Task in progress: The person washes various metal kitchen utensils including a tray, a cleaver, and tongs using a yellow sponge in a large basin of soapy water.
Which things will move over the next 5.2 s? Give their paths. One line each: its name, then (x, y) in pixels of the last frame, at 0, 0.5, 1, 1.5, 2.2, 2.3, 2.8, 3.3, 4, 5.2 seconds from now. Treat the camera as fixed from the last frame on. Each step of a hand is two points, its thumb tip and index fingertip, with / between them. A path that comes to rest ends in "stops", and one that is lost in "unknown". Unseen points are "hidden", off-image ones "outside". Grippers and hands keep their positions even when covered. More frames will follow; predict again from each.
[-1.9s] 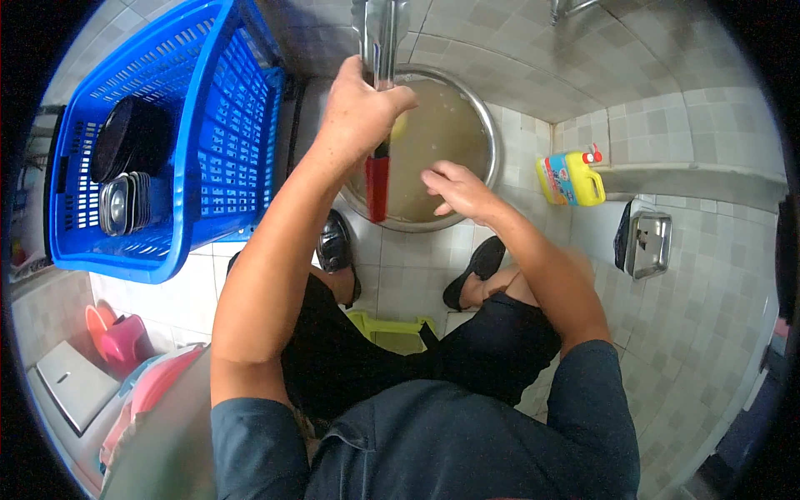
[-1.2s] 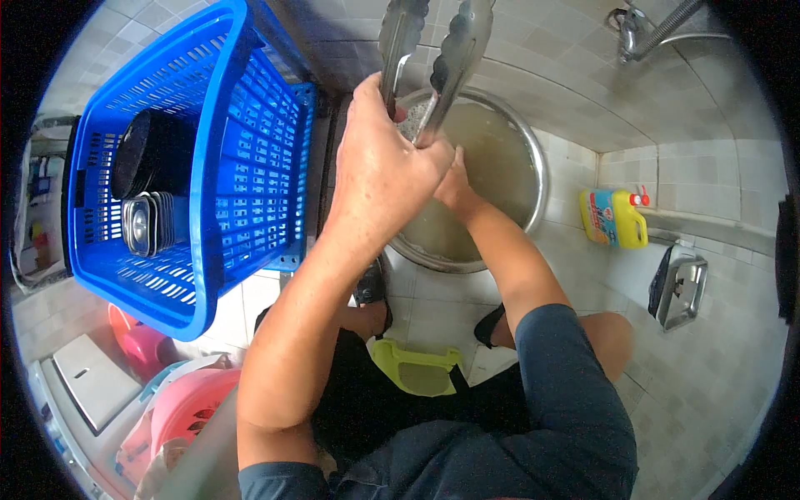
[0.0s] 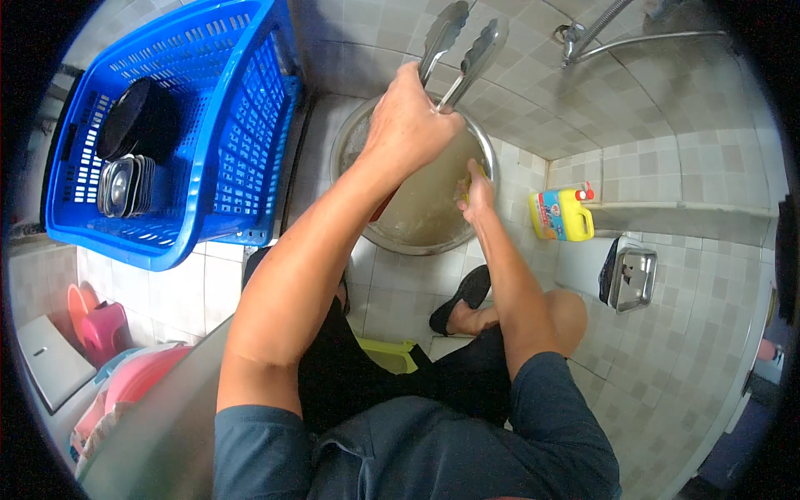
metal tongs with red handles: (435, 100) (445, 104) (441, 176) (443, 196) (442, 203) (444, 206) (446, 211) (432, 204) (455, 210) (488, 173)
yellow scrubbing sponge: (464, 190) (452, 192) (532, 150) (532, 157) (526, 158) (530, 162) (523, 162) (511, 169) (521, 147) (554, 147)
left hand: (449, 114)/(418, 83) (459, 110)/(425, 77) (462, 175)/(442, 123) (457, 203)/(450, 152) (458, 207)/(457, 167) (460, 212)/(458, 174) (459, 216)/(460, 203) (461, 200)/(451, 160) (465, 226)/(476, 192) (454, 220)/(455, 205)
right hand: (473, 159)/(465, 168) (453, 168)/(446, 182) (549, 137)/(529, 133) (522, 141)/(515, 133) (526, 142)/(513, 135) (520, 139)/(506, 136) (517, 142)/(498, 136) (490, 152)/(477, 148) (509, 140)/(499, 139) (539, 146)/(536, 137)

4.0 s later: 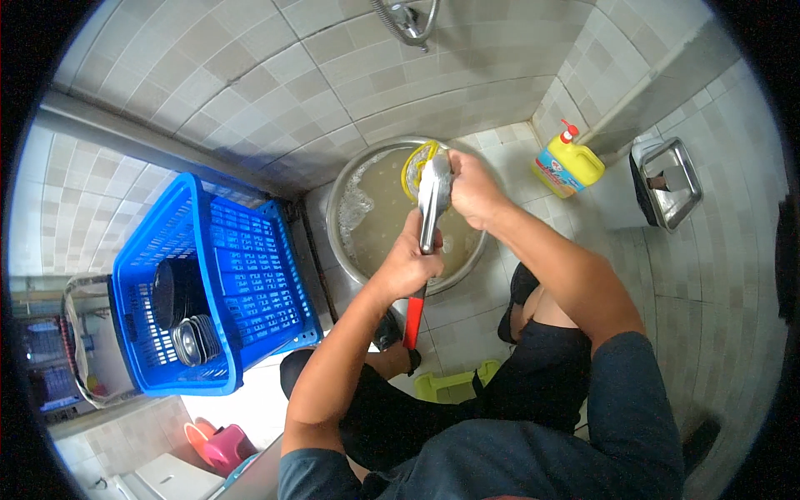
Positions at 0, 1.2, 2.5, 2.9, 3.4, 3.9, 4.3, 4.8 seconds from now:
metal tongs with red handles: (424, 250) (438, 196) (408, 186) (441, 204) (410, 208) (412, 204) (433, 194) (439, 200)
yellow scrubbing sponge: (419, 171) (479, 129) (408, 208) (467, 136) (445, 175) (427, 186) (463, 157) (504, 118)
left hand: (438, 260)/(436, 221) (428, 259)/(429, 241) (419, 234)/(403, 224) (436, 261)/(421, 246) (421, 255)/(392, 235) (444, 256)/(415, 239) (442, 262)/(426, 246) (432, 262)/(421, 257)
right hand: (431, 158)/(426, 161) (480, 131)/(472, 124) (404, 203)/(403, 211) (462, 117)/(458, 129) (448, 148)/(441, 160) (431, 168)/(423, 174) (452, 141)/(448, 147) (505, 102)/(501, 106)

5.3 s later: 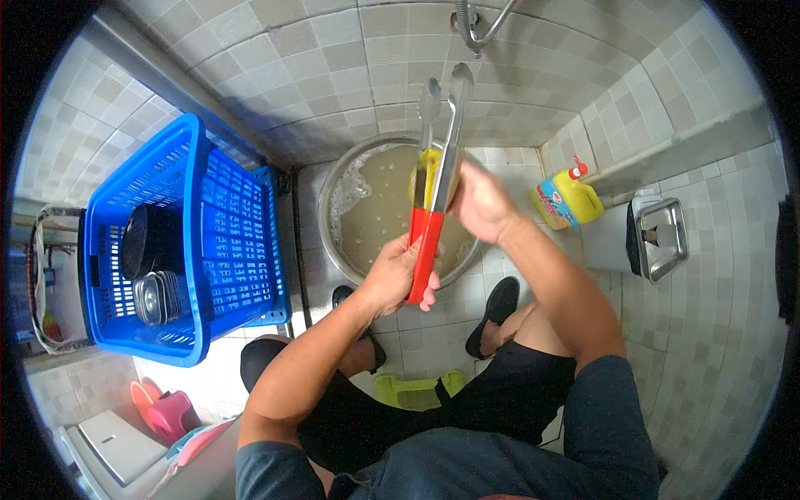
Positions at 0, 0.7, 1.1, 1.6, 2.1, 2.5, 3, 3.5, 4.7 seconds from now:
metal tongs with red handles: (434, 190) (482, 238) (434, 203) (435, 187) (432, 194) (409, 207) (416, 188) (423, 188) (582, 275)
yellow scrubbing sponge: (432, 179) (521, 145) (488, 184) (499, 217) (517, 224) (477, 267) (458, 288) (446, 274) (468, 276)
left hand: (421, 234)/(435, 251) (450, 282)/(455, 295) (431, 246)/(424, 258) (431, 249)/(411, 242) (425, 244)/(413, 240) (401, 221)/(397, 234) (411, 200)/(414, 216) (421, 200)/(420, 222) (495, 325)/(510, 312)
right hand: (459, 155)/(435, 163) (527, 126)/(516, 129) (488, 167)/(483, 171) (498, 209)/(499, 208) (518, 215)/(514, 189) (486, 261)/(480, 252) (478, 282)/(462, 273) (476, 273)/(460, 264) (576, 275)/(567, 276)

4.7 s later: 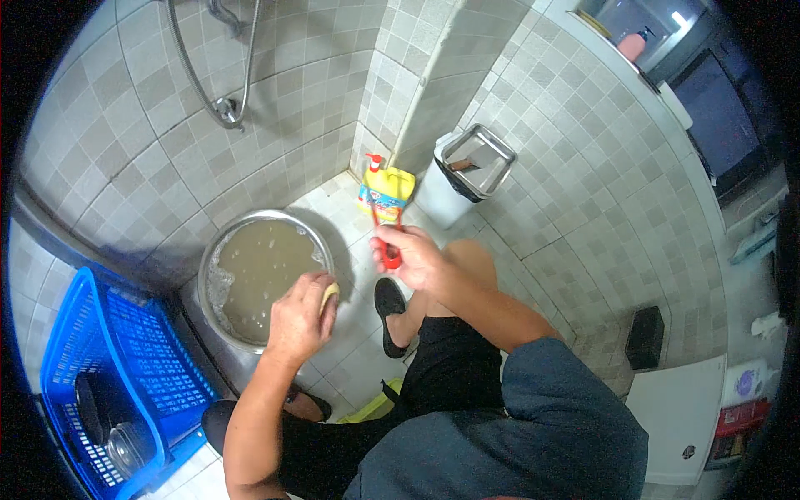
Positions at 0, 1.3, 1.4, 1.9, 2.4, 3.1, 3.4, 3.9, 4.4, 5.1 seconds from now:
metal tongs with red handles: (388, 225) (469, 163) (470, 162) (458, 156) (466, 158) (469, 161) (465, 160) stops
left hand: (335, 300)/(334, 281) (321, 294)/(318, 285) (322, 293)/(319, 284) (319, 299)/(316, 292) (320, 299)/(317, 293) (319, 302)/(315, 295) (315, 303)/(311, 297) (311, 305)/(307, 298) (303, 312)/(297, 305) (266, 322)/(255, 322)
right hand: (382, 229)/(378, 235) (449, 169)/(450, 168) (447, 168)/(447, 167) (425, 154)/(421, 155) (441, 167)/(439, 167) (454, 176)/(449, 176) (450, 171)/(444, 175) (443, 167)/(439, 170) (425, 162)/(422, 172) (310, 276)/(310, 265)

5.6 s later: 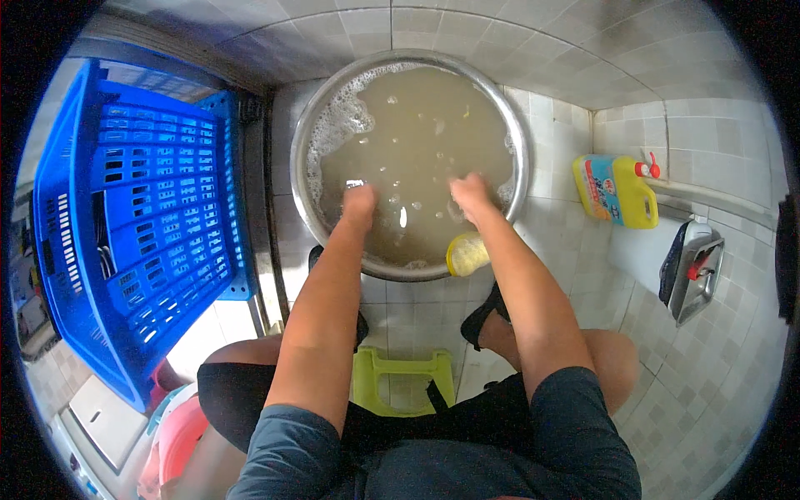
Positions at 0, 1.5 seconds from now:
left hand: (372, 198)/(367, 197) (354, 173)/(352, 167)
right hand: (446, 178)/(456, 180) (433, 157)/(430, 143)

